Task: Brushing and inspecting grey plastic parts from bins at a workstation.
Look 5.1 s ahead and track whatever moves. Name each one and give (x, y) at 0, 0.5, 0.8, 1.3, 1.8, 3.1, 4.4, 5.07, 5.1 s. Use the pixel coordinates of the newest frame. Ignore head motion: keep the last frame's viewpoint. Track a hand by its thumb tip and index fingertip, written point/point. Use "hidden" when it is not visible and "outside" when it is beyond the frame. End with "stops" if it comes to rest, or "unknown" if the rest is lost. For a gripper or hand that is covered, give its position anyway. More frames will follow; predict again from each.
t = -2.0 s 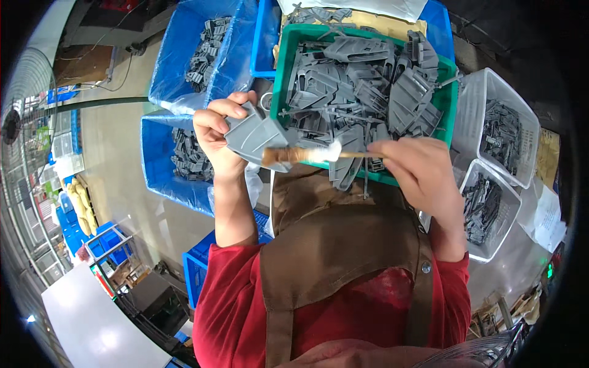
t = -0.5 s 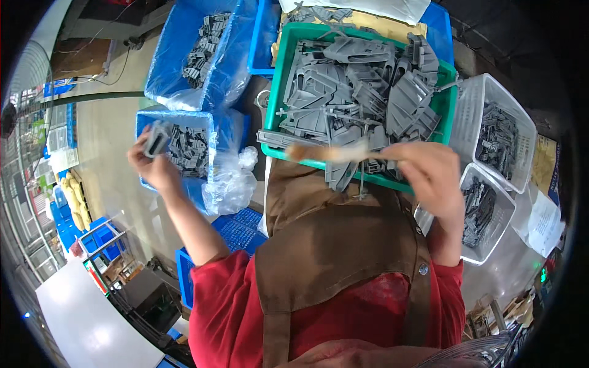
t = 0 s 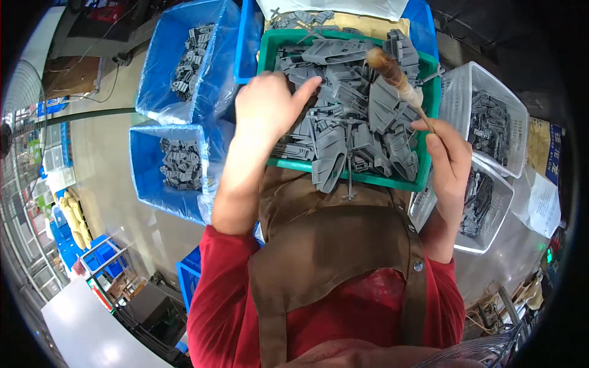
wooden brush with taped head: (405, 89) (387, 100) (357, 118) (350, 114) (371, 117) (408, 109) (331, 72) (318, 158) (310, 170)
grey plastic part: hidden (310, 89) (303, 98) (298, 105) (296, 115) hidden hidden hidden hidden
grey plastic part: (329, 156) (329, 156) (329, 156) (329, 156) (329, 156) (329, 156) (314, 161) (239, 146) (236, 143)
left hand: (313, 83)/(280, 92) (304, 114)/(293, 90) (301, 121)/(288, 98) (301, 126)/(284, 104) (299, 136)/(277, 111) (240, 147)/(230, 133) (295, 171)/(298, 113) (237, 161)/(214, 132) (237, 158)/(213, 131)
right hand: (433, 133)/(420, 122) (423, 137)/(415, 127) (412, 145)/(407, 134) (415, 142)/(411, 127) (422, 141)/(420, 126) (440, 144)/(431, 129) (365, 161)/(347, 136) (377, 164)/(378, 164) (377, 166)/(379, 166)

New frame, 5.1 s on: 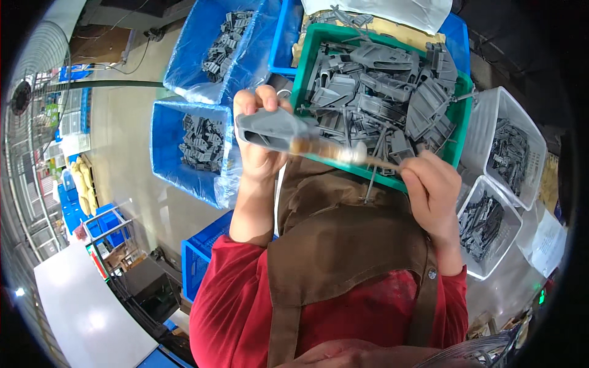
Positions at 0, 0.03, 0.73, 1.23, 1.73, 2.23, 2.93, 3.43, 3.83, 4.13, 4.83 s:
wooden brush with taped head: (348, 155) (338, 165) (345, 170) (480, 123) (439, 115) (408, 149) (415, 92) (372, 130) (375, 126) (379, 120) (458, 103)
grey plastic part: (274, 131) (271, 127) (239, 108) hidden hidden hidden hidden hidden hidden hidden hidden
grey plastic part: (385, 58) (385, 58) (385, 58) (389, 60) (357, 83) (341, 96) (339, 105) (318, 98) (318, 103) (311, 98) hidden
left hand: (270, 144)/(249, 113) (271, 141)/(248, 112) (238, 108)/(216, 96) (358, 74)/(375, 45) (320, 88)/(343, 57) (295, 97)/(324, 65) (315, 132)/(314, 104) (296, 121)/(296, 100) (291, 118)/(296, 108) (283, 117)/(276, 106) (379, 97)/(392, 78)
right hand: (404, 169)/(405, 169) (404, 171)/(406, 171) (410, 171)/(412, 169) (481, 160)/(467, 160) (469, 157)/(459, 158) (445, 169)/(447, 168) (453, 141)/(449, 144) (426, 155)/(425, 155) (427, 153)/(424, 154) (428, 154)/(424, 156) (468, 152)/(454, 157)

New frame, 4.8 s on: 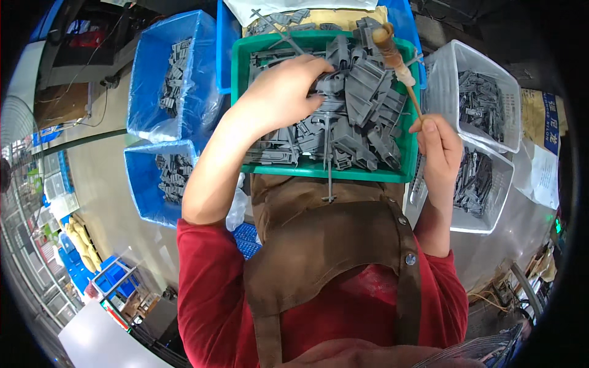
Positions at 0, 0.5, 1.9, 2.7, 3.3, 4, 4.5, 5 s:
wooden brush with taped head: (402, 72) (405, 49) (287, 147) (382, 87) (340, 105) (313, 122) (317, 82) (369, 70)
grey plastic part: (327, 85) (296, 98) (232, 112) hidden hidden hidden hidden hidden
grey plastic part: hidden hidden hidden hidden (265, 94) (236, 92) (249, 114) (205, 120)
left hand: (318, 93)/(327, 69) (276, 88)/(273, 76) (200, 110)/(225, 104) (247, 69)/(237, 45) (267, 117)/(263, 75) (244, 119)/(230, 80) (261, 136)/(247, 112) (229, 123)/(192, 142)
right hand: (427, 119)/(414, 129) (403, 132)/(393, 107) (349, 157)/(344, 148) (407, 130)/(396, 129) (384, 138)/(375, 132) (370, 145)/(369, 134) (376, 123)/(370, 112) (403, 115)/(396, 109)

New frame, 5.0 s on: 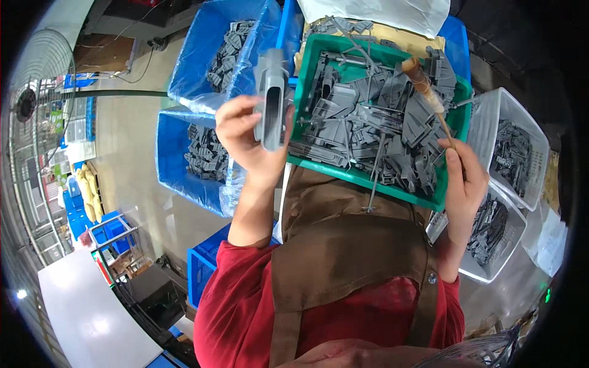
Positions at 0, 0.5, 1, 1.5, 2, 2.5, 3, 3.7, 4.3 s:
wooden brush with taped head: (433, 99) (475, 93) (479, 101) (449, 71) (390, 121) (417, 128) (394, 133) (434, 136) (482, 119)
grey plastic part: (272, 99) (181, 50) hidden hidden hidden hidden hidden hidden hidden
grey plastic part: (421, 118) (421, 118) (444, 111) (424, 119) (337, 92) (334, 107) (301, 114) (153, 137) hidden
left hand: (294, 109)/(256, 117) (199, 60)/(166, 37) (429, 128)/(439, 88) (413, 113)/(420, 99) (292, 61)/(330, 86) (287, 75)/(315, 107) (258, 82)/(304, 82) (138, 146)/(156, 137) (370, 121)/(370, 110)
right hand: (452, 149)/(447, 142) (476, 149)/(469, 140) (471, 155)/(464, 146) (437, 131)/(414, 112) (426, 165)/(423, 160) (438, 165)/(432, 157) (423, 166)/(419, 158) (448, 168)/(437, 166) (471, 163)/(459, 164)

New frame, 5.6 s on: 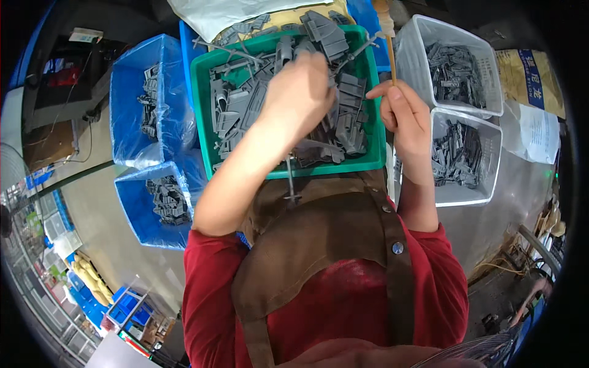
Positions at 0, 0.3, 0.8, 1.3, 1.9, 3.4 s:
wooden brush with taped head: (387, 28) (376, 55) (298, 128) (291, 150) (346, 86) (290, 132)
grey plastic part: (287, 53) (262, 106) (225, 146) (210, 136) (183, 120) hidden
grey plastic part: hidden hidden (285, 70) (285, 70) (285, 70) (251, 94)
left hand: (329, 88)/(318, 65) (234, 101)/(230, 73) (202, 154)/(196, 116) (180, 146)/(176, 121) (164, 134)/(157, 123) (211, 71)/(255, 72)
right hand: (394, 87)/(370, 95) (392, 108)/(375, 112) (340, 141)/(335, 136) (337, 152)/(333, 150) (370, 113)/(364, 114) (344, 143)/(344, 143)

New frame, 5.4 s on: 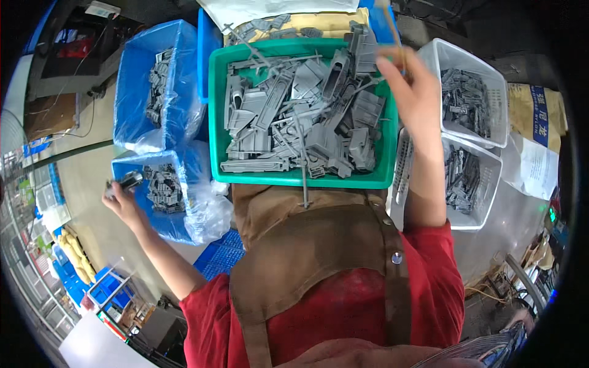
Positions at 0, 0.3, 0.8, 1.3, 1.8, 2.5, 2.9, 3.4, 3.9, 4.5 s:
wooden brush with taped head: (390, 23) (347, 10) (313, 33) (283, 147) (259, 168) (252, 221) (248, 193) (369, 37) (357, 15) (315, 64)
grey plastic part: (364, 48) (338, 58) (253, 124) (192, 167) (189, 171) (181, 185) (180, 188) hidden hidden hidden
grey plastic part: hidden hidden hidden (326, 73) (326, 73) (326, 73) (326, 73) (326, 73) (330, 55) (229, 104)
left hand: (119, 182)/(111, 179) (164, 159)/(147, 144) (229, 124)/(239, 90) (175, 174)/(172, 134) (177, 187)/(167, 135) (161, 192)/(154, 159) (170, 207)/(155, 164) (137, 211)/(116, 217) (226, 125)/(207, 83) (207, 104)/(231, 89)
right hand: (374, 78)/(377, 67) (355, 54)/(358, 27) (323, 112)/(307, 96) (321, 165)/(309, 171) (308, 178)/(305, 185) (300, 206)/(304, 203) (300, 195)/(303, 196) (356, 63)/(364, 53) (335, 45)/(333, 24) (348, 121)/(337, 137)

